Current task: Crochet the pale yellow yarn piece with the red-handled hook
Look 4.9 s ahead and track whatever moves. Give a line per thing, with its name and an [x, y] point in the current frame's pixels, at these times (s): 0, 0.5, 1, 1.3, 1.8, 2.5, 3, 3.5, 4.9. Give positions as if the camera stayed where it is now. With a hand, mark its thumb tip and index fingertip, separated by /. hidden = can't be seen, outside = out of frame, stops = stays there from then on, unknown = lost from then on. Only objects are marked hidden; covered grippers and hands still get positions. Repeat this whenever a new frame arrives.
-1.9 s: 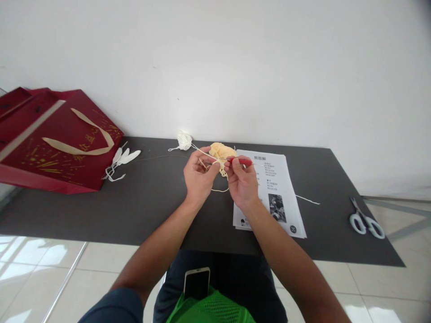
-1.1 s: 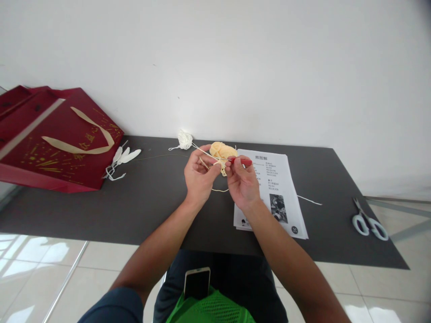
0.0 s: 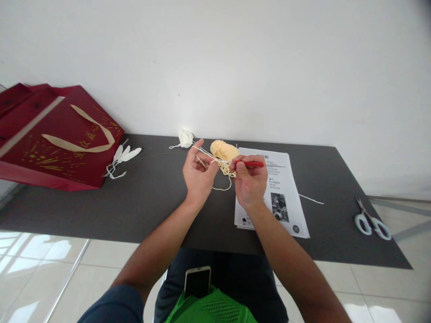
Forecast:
red-handled crochet hook: [247, 164] [241, 174] [236, 181] [241, 170] [242, 166] [245, 166] [254, 158] [244, 158] [241, 160]
pale yellow crochet piece: [218, 161] [216, 161] [216, 160] [217, 160] [215, 160] [219, 163] [227, 168] [227, 166] [221, 162]
left hand: [217, 160]/[203, 141] [214, 160]/[202, 145] [212, 158]/[201, 146] [214, 158]/[201, 146] [214, 159]/[202, 146] [214, 163]/[207, 145] [226, 170]/[224, 151] [227, 167]/[221, 148] [220, 161]/[200, 136]
right hand: [238, 162]/[246, 162] [229, 171]/[235, 170] [222, 176]/[223, 175] [230, 166]/[235, 165] [234, 163]/[238, 162] [237, 165]/[242, 161] [252, 151]/[251, 158] [245, 153]/[244, 158] [238, 159]/[242, 159]

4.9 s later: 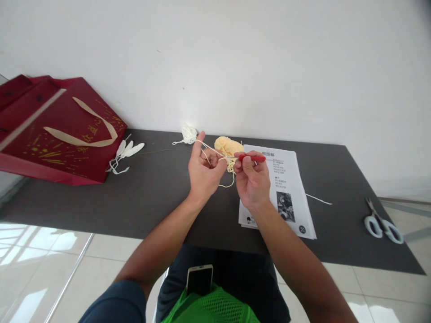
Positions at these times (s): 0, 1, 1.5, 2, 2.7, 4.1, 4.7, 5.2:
red-handled crochet hook: [248, 157] [256, 160] [258, 163] [246, 172] [242, 168] [256, 155] [247, 157] [245, 158]
left hand: [226, 158]/[205, 131] [228, 158]/[207, 133] [226, 158]/[207, 135] [222, 155]/[206, 138] [224, 154]/[209, 140] [228, 165]/[218, 137] [228, 160]/[220, 141] [229, 158]/[213, 133]
right hand: [245, 156]/[249, 156] [252, 157]/[256, 159] [250, 161]/[256, 160] [238, 170]/[239, 167] [233, 166]/[234, 162] [249, 155]/[256, 155] [243, 154]/[247, 157] [242, 155]/[244, 157]

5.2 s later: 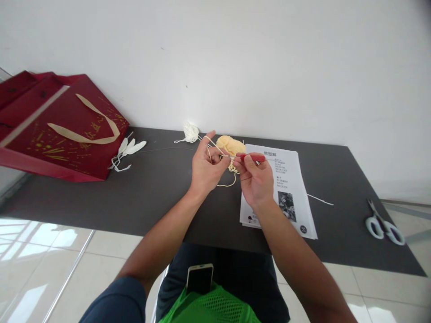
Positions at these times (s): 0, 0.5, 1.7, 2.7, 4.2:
red-handled crochet hook: [249, 157] [251, 159] [257, 155] [260, 156] [247, 157]
left hand: [232, 157]/[216, 132] [232, 155]/[212, 128] [232, 157]/[215, 137] [228, 168]/[231, 148] [230, 158]/[228, 142]
right hand: [245, 154]/[248, 156] [246, 155]/[245, 154] [253, 153]/[256, 155] [255, 157]/[259, 156] [246, 153]/[248, 157]

